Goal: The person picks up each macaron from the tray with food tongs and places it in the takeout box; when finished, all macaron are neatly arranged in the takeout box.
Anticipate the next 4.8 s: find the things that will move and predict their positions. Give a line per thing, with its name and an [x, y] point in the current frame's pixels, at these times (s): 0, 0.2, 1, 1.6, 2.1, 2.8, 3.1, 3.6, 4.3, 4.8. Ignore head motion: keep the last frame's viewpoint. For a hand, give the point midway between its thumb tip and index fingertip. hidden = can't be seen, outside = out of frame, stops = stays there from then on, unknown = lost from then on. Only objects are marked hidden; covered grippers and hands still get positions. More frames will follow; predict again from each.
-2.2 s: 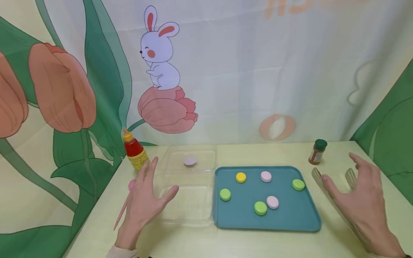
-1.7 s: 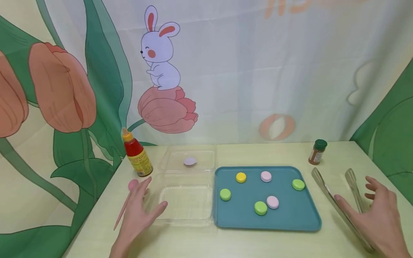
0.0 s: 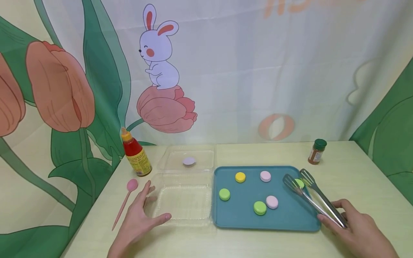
metal food tongs: [318, 201] [319, 202] [313, 204] [310, 198] [272, 176] [198, 179] [185, 183] [183, 192] [181, 195] [183, 191]
green macaron: [299, 184] [299, 184] [292, 187] [290, 179] [254, 158] [182, 168] [170, 173] [168, 186] [169, 192] [170, 194]
right hand: [315, 203] [316, 205] [310, 210] [308, 203] [276, 183] [212, 184] [201, 185] [194, 191] [192, 193] [193, 190]

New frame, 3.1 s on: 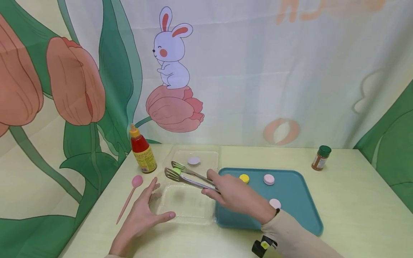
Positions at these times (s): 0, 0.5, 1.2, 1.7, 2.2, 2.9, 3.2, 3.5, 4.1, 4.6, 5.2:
metal food tongs: [194, 180] [191, 188] [189, 192] [190, 188] [206, 170] [264, 161] [282, 167] [286, 176] [289, 185] [289, 189] [288, 189]
green macaron: [177, 171] [174, 184] [174, 190] stops
right hand: [206, 184] [199, 190] [196, 191] [198, 188] [216, 177] [267, 171] [282, 176] [286, 184] [288, 191] [289, 195] [287, 198]

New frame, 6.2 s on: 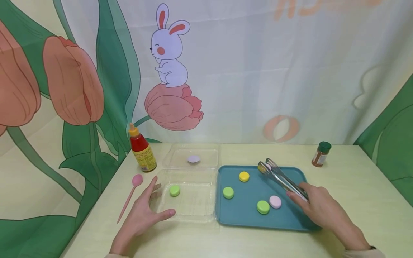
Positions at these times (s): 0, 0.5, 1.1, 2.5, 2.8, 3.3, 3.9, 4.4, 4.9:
metal food tongs: [285, 181] [275, 173] [244, 169] [206, 187] [205, 188] [205, 188] [219, 170] [258, 155] [272, 162]
pink macaron: [267, 167] [256, 159] [225, 158] [190, 184] [189, 187] stops
right hand: [283, 190] [274, 181] [248, 179] [216, 192] [216, 194] [216, 193] [230, 181] [263, 169] [277, 174]

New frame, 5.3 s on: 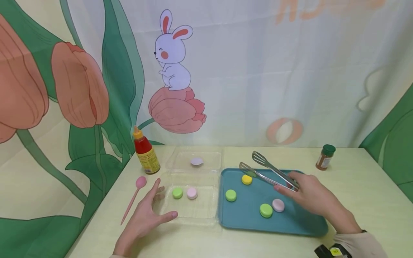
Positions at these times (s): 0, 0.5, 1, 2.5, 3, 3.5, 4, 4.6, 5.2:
metal food tongs: [270, 174] [266, 182] [268, 185] [265, 178] [247, 179] [228, 188] [222, 190] stops
yellow macaron: [247, 179] [247, 179] [247, 178] [245, 168] [224, 167] [207, 182] [204, 189] [205, 192] [204, 194]
right hand: [274, 184] [272, 191] [274, 194] [270, 188] [255, 188] [237, 193] [232, 195] [229, 195] [230, 197]

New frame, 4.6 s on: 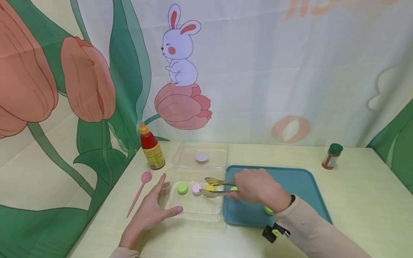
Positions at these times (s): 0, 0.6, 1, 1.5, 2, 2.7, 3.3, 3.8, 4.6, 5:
metal food tongs: [226, 188] [225, 188] [231, 180] [249, 172] [272, 176] [289, 201] [293, 219] [294, 219] [297, 205] [290, 185]
green macaron: [268, 211] [268, 211] [268, 211] [268, 211] [268, 211] [268, 211] [268, 211] [273, 206] [276, 191] [269, 171]
right hand: [235, 192] [235, 194] [240, 187] [258, 184] [279, 188] [295, 212] [296, 227] [297, 230] [301, 217] [298, 200]

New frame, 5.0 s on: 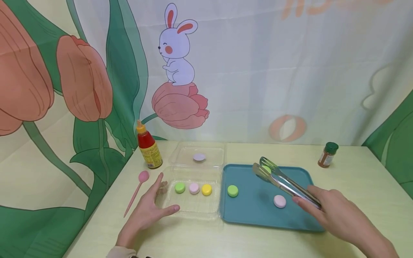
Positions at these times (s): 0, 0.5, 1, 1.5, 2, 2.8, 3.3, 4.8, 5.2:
metal food tongs: [286, 183] [266, 174] [228, 175] [200, 186] [192, 198] [189, 199] [192, 197] [240, 180] [264, 184]
green macaron: [265, 170] [244, 162] [207, 166] [181, 180] [177, 197] [175, 202] stops
right hand: [294, 198] [274, 187] [239, 186] [214, 192] [205, 201] [200, 202] [205, 200] [246, 184] [272, 194]

